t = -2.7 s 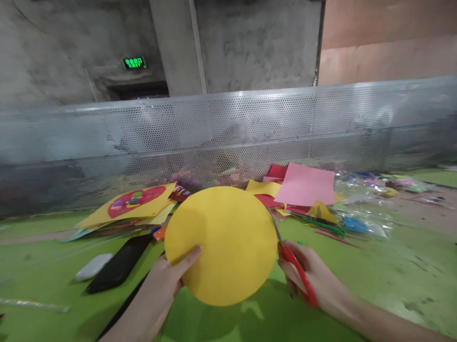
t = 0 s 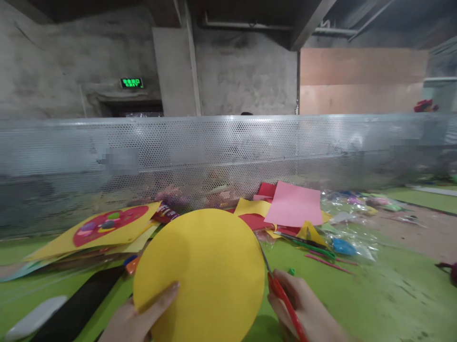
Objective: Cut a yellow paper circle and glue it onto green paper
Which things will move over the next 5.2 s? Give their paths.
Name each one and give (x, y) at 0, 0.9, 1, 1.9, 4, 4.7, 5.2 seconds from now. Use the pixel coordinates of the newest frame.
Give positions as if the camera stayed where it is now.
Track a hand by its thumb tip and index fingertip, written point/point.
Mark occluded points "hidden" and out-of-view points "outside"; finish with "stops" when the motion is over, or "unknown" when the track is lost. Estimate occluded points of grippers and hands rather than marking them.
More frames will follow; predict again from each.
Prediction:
yellow paper circle: (201, 277) (202, 281) (202, 281) (203, 280) (235, 296) (233, 304) (231, 273)
red-handled scissors: (276, 286) (275, 285) (276, 286) (276, 284) (280, 272) (277, 271) (285, 260)
right hand: (265, 294)/(278, 303) (265, 288)/(273, 304) (264, 293)/(273, 306) (263, 293)/(274, 303) (266, 285)/(272, 281) (264, 284)/(270, 278) (271, 268)/(266, 254)

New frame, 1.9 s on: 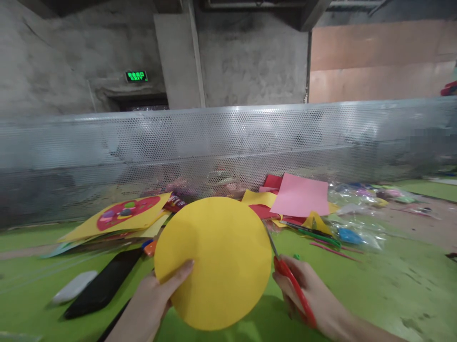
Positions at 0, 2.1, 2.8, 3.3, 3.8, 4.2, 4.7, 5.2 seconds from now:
yellow paper circle: (214, 262) (243, 276) (241, 283) (240, 257) (242, 240) (234, 233) (242, 260) (258, 251)
red-handled scissors: (282, 267) (286, 256) (283, 256) (291, 246) (295, 235) (303, 231) (299, 250) (308, 245)
right hand: (269, 274)/(280, 283) (273, 268)/(278, 264) (270, 267)/(276, 262) (277, 253)/(273, 241) (280, 240)/(278, 236) (289, 227)/(292, 232) (283, 258)/(275, 246) (281, 245)/(273, 228)

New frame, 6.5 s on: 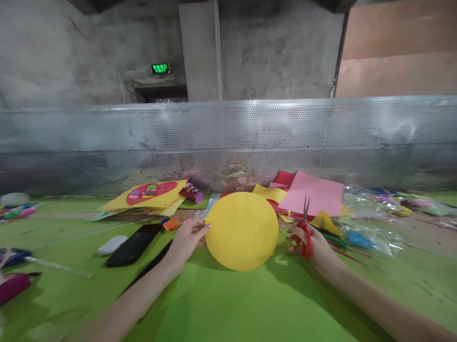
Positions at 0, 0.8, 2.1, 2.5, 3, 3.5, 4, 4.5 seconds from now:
yellow paper circle: (242, 231) (247, 238) (251, 258) (255, 274) (257, 284) stops
red-handled scissors: (304, 229) (296, 235) (307, 227) (308, 241) (309, 243) stops
left hand: (214, 225)/(211, 226) (235, 248)/(240, 241) (226, 232)/(228, 234) (230, 238)/(232, 238) (232, 243)/(232, 248) (233, 244)/(234, 247) (234, 244)/(232, 250) (231, 245)/(231, 250)
right hand: (289, 225)/(290, 227) (279, 234)/(273, 231) (296, 231)/(296, 235) (298, 244)/(304, 251) (303, 249)/(311, 252) stops

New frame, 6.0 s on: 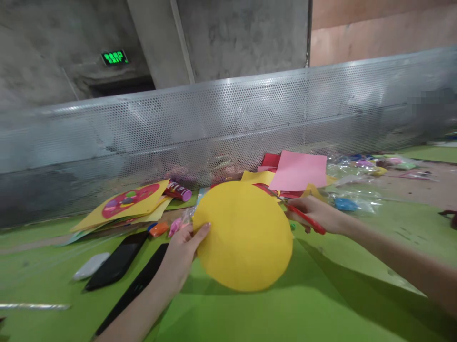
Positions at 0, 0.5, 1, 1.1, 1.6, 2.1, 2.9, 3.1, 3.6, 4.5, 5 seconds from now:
yellow paper circle: (243, 236) (186, 256) (234, 224) (240, 212) (237, 211) (230, 205) stops
red-handled scissors: (296, 211) (273, 215) (290, 204) (293, 200) (292, 203) (295, 205) (288, 213) (287, 213) (286, 215) stops
left hand: (210, 224)/(212, 220) (244, 265)/(258, 269) (183, 208)/(213, 210) (189, 207)/(211, 210) (206, 220)/(206, 223) (202, 217)/(201, 219) stops
right hand: (284, 215)/(293, 220) (256, 222)/(257, 225) (272, 209)/(278, 212) (275, 205)/(280, 209) (273, 207)/(282, 215) (279, 205)/(287, 217) (274, 214)/(281, 224) (274, 215)/(281, 224) (273, 220)/(281, 226) (270, 225)/(283, 228) (271, 225)/(284, 228)

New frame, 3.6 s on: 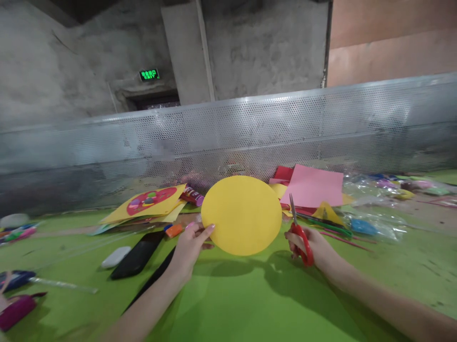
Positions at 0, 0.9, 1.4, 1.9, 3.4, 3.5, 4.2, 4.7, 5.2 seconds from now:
yellow paper circle: (241, 215) (242, 216) (244, 216) (239, 213) (262, 258) (262, 259) stops
red-handled scissors: (298, 232) (295, 234) (296, 234) (297, 232) (315, 230) stops
left hand: (215, 225)/(214, 226) (216, 225)/(214, 225) (217, 226)/(216, 226) (213, 224)/(212, 224) (226, 237)/(225, 242) stops
right hand: (284, 235)/(293, 242) (281, 240)/(294, 244) (282, 240)/(295, 245) (283, 234)/(297, 242) (306, 237)/(316, 240) (307, 237)/(315, 241) (306, 239)/(314, 244) (303, 239)/(312, 245) (302, 237)/(314, 245)

